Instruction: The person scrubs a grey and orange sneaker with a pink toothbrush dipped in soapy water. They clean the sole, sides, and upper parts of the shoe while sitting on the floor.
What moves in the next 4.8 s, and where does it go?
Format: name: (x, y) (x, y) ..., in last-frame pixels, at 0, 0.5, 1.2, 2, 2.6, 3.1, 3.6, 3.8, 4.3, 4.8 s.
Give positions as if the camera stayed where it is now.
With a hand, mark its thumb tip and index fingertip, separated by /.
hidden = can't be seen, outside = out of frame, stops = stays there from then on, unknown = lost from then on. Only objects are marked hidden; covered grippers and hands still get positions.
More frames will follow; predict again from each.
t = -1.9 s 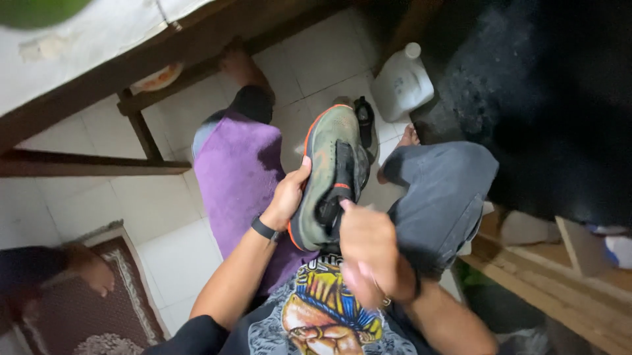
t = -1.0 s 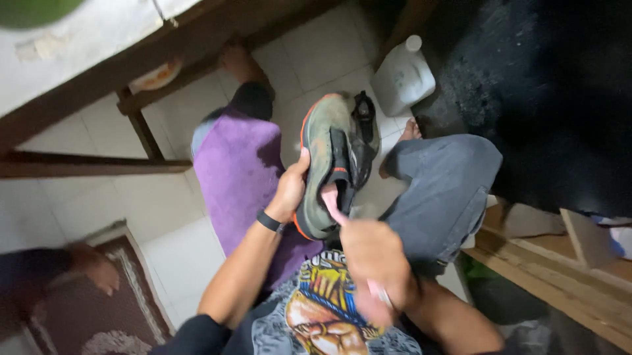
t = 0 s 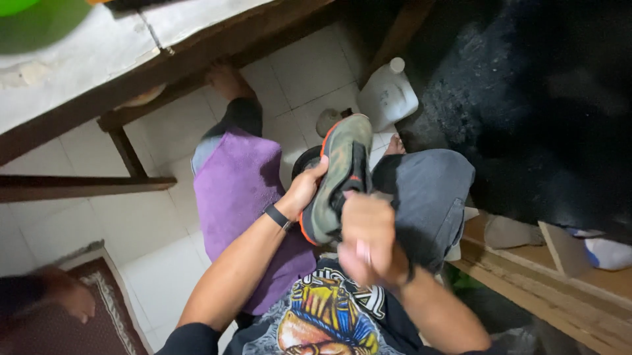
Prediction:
grey and orange sneaker: (338, 177) (313, 149) (308, 140) (303, 140) (295, 138) (296, 138) stops
pink long-handled brush: (355, 225) (391, 222) outside outside outside outside outside outside outside outside
green bowl of soapy water: (22, 8) (22, 8) (22, 8) (22, 8) (22, 8) outside outside outside outside outside
left hand: (324, 157)/(342, 167) (290, 135)/(315, 139) (277, 113)/(307, 109) (268, 114)/(302, 109) (256, 114)/(291, 106) (256, 114)/(290, 109) (258, 115)/(292, 112) (260, 114)/(293, 110) (266, 112)/(299, 110) (268, 117)/(294, 116)
right hand: (336, 254)/(359, 254) (519, 332)/(456, 277) outside outside outside outside outside outside outside outside

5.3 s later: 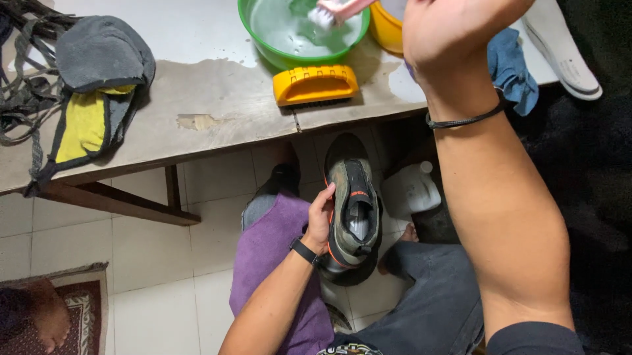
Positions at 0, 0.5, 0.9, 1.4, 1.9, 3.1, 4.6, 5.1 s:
grey and orange sneaker: (352, 210) (349, 210) (369, 223) (403, 273) (415, 278) (424, 276) (421, 272) (418, 271)
pink long-handled brush: (401, 29) (449, 48) (447, 253) (442, 289) (453, 291) (484, 291) (495, 291) (487, 292)
left hand: (334, 184)/(352, 184) (330, 187)/(349, 186) (355, 208)/(374, 210) (406, 260)/(408, 268) (415, 263)/(420, 276) (414, 257)/(422, 271) (409, 252)/(418, 271) (407, 252)/(413, 273)

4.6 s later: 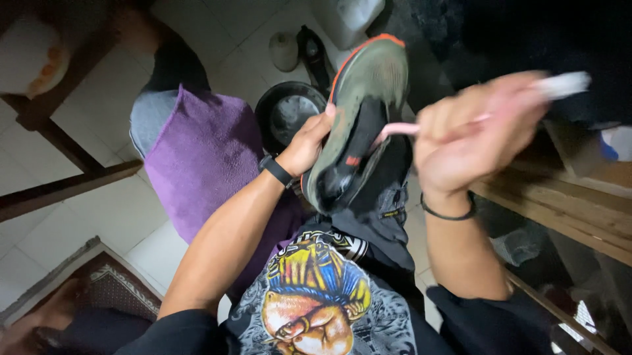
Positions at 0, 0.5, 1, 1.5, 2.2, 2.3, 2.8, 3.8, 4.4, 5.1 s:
grey and orange sneaker: (358, 123) (354, 125) (348, 122) (348, 130) (358, 123) (356, 121) (354, 118) (360, 122) (230, 92) (256, 117)
pink long-handled brush: (430, 128) (420, 132) (391, 131) (369, 153) (445, 128) (381, 151) (415, 112) (420, 137) (321, 243) (310, 181)
left hand: (334, 107)/(356, 124) (331, 108)/(351, 129) (327, 102)/(338, 131) (335, 107)/(350, 125) (336, 104)/(357, 123) (333, 108)/(348, 130) (331, 102)/(351, 122) (338, 105)/(359, 122) (184, 67)/(232, 55) (212, 86)/(263, 81)
right hand: (488, 114)/(480, 103) (505, 101)/(465, 108) (475, 79)/(435, 105) (488, 74)/(439, 92) (494, 107)/(484, 102) (448, 116)/(425, 125) (483, 80)/(444, 105) (491, 103)/(473, 109) outside/(378, 316) (315, 247)/(343, 241)

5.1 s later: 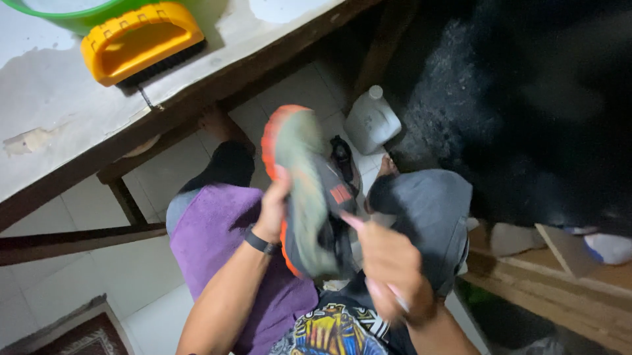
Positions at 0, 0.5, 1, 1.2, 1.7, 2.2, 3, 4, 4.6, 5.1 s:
grey and orange sneaker: (309, 192) (308, 193) (313, 188) (305, 188) (311, 194) (315, 191) (297, 180) (318, 191) (329, 205) (324, 193)
pink long-handled brush: (363, 232) (356, 228) (362, 219) (362, 225) (363, 232) (365, 244) (365, 228) (378, 243) (373, 265) (373, 262)
left hand: (285, 167)/(318, 168) (288, 168)/(319, 175) (289, 159)/(321, 165) (284, 161)/(313, 167) (284, 170)/(316, 170) (274, 169)/(309, 159) (267, 172)/(303, 160) (280, 167)/(314, 158) (309, 169)/(341, 183) (299, 165)/(334, 179)
right hand: (366, 278)/(383, 281) (363, 272)/(377, 281) (369, 267)/(384, 279) (368, 275)/(384, 283) (369, 281)/(382, 284) (371, 276)/(388, 281) (387, 281)/(397, 285) (378, 273)/(393, 277) (367, 267)/(382, 274) (372, 296)/(373, 281)

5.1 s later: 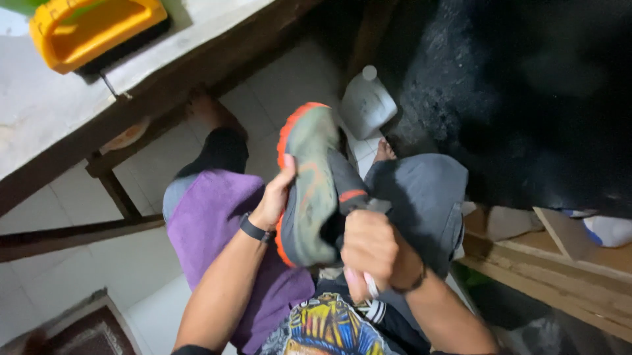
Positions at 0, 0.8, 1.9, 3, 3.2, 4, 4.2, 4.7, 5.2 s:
grey and orange sneaker: (315, 183) (315, 196) (315, 191) (303, 186) (314, 196) (315, 188) (306, 180) (300, 182) (306, 185)
pink long-handled brush: (363, 254) (339, 243) (334, 231) (330, 242) (343, 221) (338, 230) (349, 215) (357, 219) (394, 200)
left hand: (287, 156)/(325, 169) (295, 162)/(328, 181) (290, 163)/(322, 176) (272, 161)/(307, 160) (285, 169)/(313, 176) (296, 165)/(327, 176) (280, 158)/(307, 155) (269, 163)/(308, 159) (279, 160)/(315, 161)
right hand: (361, 290)/(364, 274) (343, 301)/(360, 298) (330, 307)/(341, 289) (329, 327)/(344, 303) (337, 302)/(346, 283) (335, 298)/(357, 290) (349, 274)/(365, 274) (353, 269)/(369, 281) (500, 172)/(465, 196)

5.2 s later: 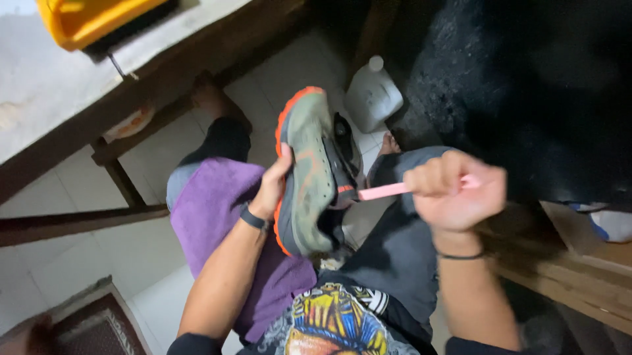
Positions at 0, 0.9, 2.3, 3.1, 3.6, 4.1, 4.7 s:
grey and orange sneaker: (311, 173) (315, 175) (187, 200) (256, 177) (252, 174) (241, 175) (307, 182)
pink long-handled brush: (400, 188) (387, 188) hidden outside hidden hidden (392, 169)
left hand: (284, 147)/(320, 150) (296, 148)/(327, 152) (134, 188)/(162, 157) (217, 174)/(236, 156) (218, 168)/(238, 148) (211, 166)/(238, 144) (287, 173)/(274, 159)
right hand: (510, 161)/(473, 185) (473, 127)/(452, 165) (217, 150)/(209, 139) unknown

